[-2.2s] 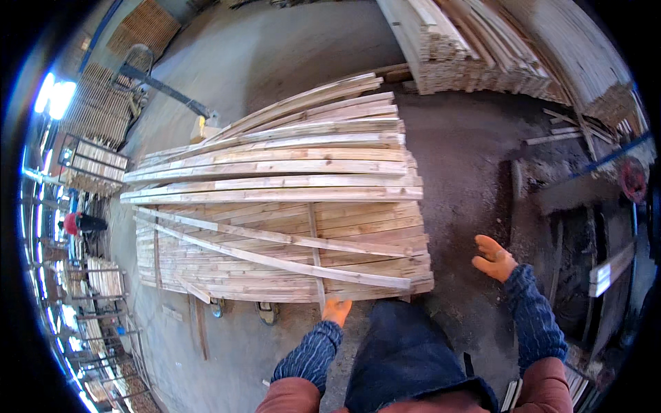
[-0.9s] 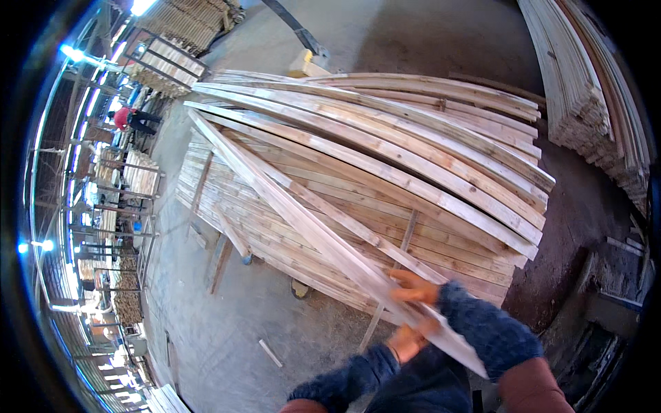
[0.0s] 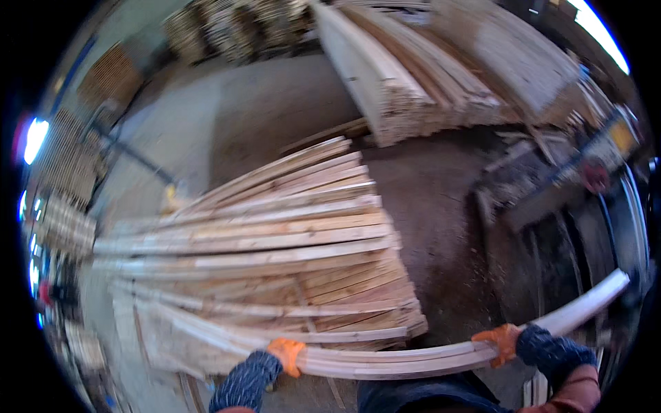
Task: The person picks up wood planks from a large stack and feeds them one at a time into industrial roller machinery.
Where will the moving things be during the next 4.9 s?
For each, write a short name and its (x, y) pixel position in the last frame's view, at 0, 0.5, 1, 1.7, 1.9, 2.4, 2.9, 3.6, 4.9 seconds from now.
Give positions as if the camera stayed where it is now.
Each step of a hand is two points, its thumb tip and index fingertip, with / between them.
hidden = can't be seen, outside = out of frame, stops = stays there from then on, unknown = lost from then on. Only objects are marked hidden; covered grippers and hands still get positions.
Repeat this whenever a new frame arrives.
bundle of long pale wood planks: (377, 363) (488, 345) (509, 337) (491, 319) (510, 322) (529, 303) (560, 287) (589, 269) hidden
left hand: (298, 374)/(302, 348) (366, 377)/(363, 362) (461, 376)/(471, 349) (399, 377)/(390, 357) (434, 386)/(431, 360) (360, 395)/(353, 370) (436, 377)/(440, 352) (494, 344)/(496, 311) (350, 366)/(342, 362)
right hand: (490, 368)/(474, 338) (528, 344)/(530, 313) (518, 341)/(512, 319) (506, 336)/(506, 316) (487, 356)/(477, 343) (523, 334)/(519, 307) (502, 333)/(498, 324) (516, 316)/(514, 291) (418, 290)/(418, 274)

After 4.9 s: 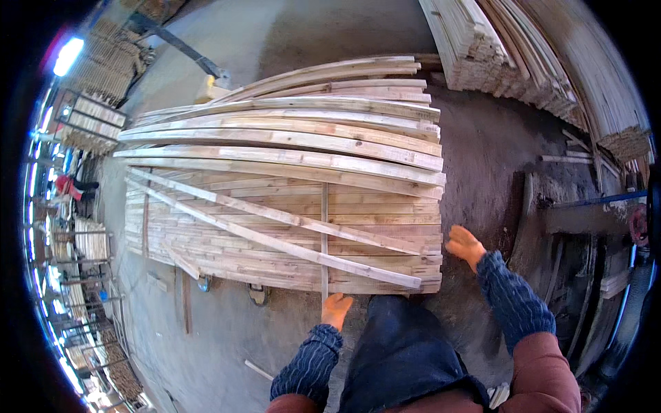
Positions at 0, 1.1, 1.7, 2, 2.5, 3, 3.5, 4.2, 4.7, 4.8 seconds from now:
bundle of long pale wood planks: (289, 160) (299, 207) (273, 225) (250, 236) (270, 258) (413, 332) (532, 336) (540, 320) (552, 314) (557, 317)
left hand: (350, 301)/(343, 294) (321, 226)/(311, 208) (298, 230)/(307, 230) (382, 297)/(385, 291) (297, 287)/(303, 254) (325, 311)/(330, 293) (461, 343)/(480, 314) (364, 317)/(365, 285) (444, 330)/(462, 295) (454, 335)/(475, 302)
right hand: (450, 244)/(454, 227) (434, 231)/(434, 229) (426, 268)/(426, 264) (315, 275)/(315, 253) (447, 338)/(441, 304) (498, 368)/(501, 333) (528, 344)/(550, 315) (557, 328)/(576, 307) (478, 332)/(486, 315) (483, 332)/(489, 314)

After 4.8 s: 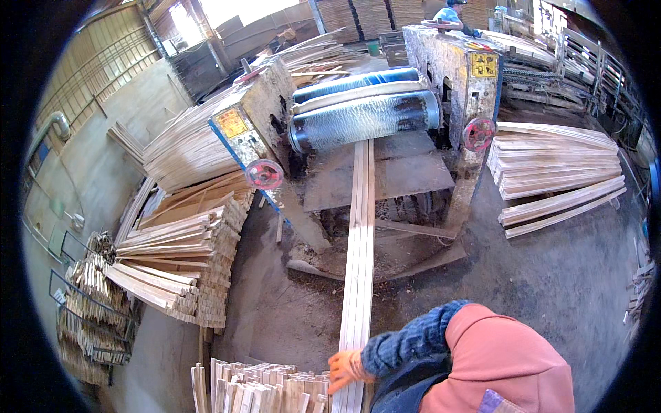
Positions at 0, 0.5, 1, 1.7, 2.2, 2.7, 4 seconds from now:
bundle of long pale wood planks: (358, 284) (351, 262) (347, 249) (316, 266) (327, 228) (315, 217) hidden
left hand: outside/(311, 406) (348, 405)/(317, 395) (347, 403)/(321, 395) outside outside outside outside
right hand: (359, 379)/(327, 391) (359, 314)/(326, 318) (352, 383)/(311, 395) (338, 352)/(305, 359) (347, 245)/(330, 234) (353, 382)/(343, 369) (310, 382)/(318, 377)

